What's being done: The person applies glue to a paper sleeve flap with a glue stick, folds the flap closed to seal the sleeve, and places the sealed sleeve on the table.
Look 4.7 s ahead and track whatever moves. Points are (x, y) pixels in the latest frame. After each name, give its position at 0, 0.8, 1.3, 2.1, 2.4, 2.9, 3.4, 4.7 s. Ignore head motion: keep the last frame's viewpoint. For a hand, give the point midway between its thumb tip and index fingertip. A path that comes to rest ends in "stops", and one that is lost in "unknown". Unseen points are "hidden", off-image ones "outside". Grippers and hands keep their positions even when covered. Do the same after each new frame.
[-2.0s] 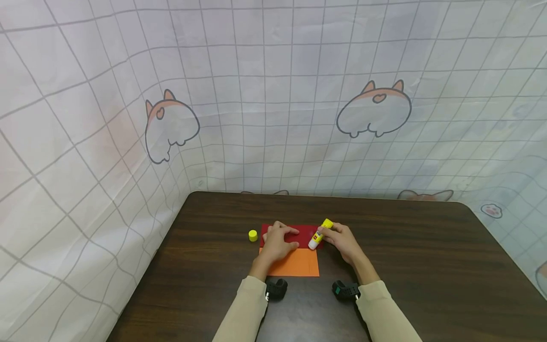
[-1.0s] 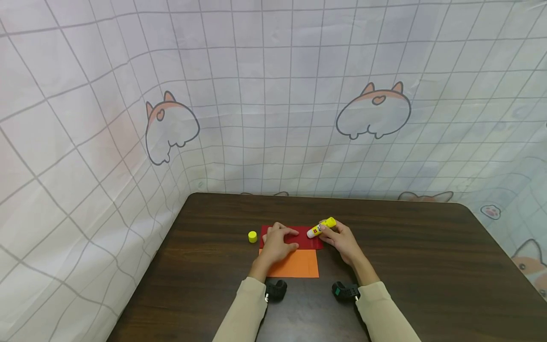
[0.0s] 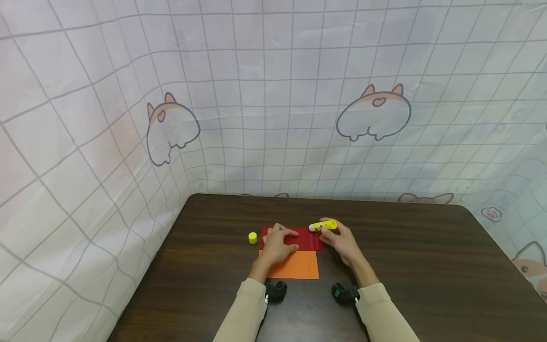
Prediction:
yellow and white glue stick: (323, 226) (329, 222) (336, 220) (344, 221) stops
left hand: (298, 237) (298, 237) (298, 237) (299, 236) (303, 233) (313, 232) stops
right hand: (319, 222) (324, 218) (334, 215) (343, 215) stops

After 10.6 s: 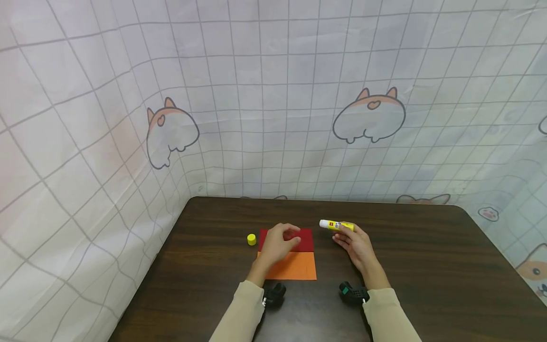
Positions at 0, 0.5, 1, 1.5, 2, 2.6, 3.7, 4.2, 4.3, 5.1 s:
yellow and white glue stick: (337, 225) (333, 226) (324, 225) (317, 226) (312, 228) (310, 228) (302, 225) stops
left hand: (298, 232) (291, 228) (295, 229) (300, 228) (304, 228) (303, 225) (296, 221) stops
right hand: (336, 222) (332, 225) (325, 224) (319, 226) (314, 227) (312, 227) stops

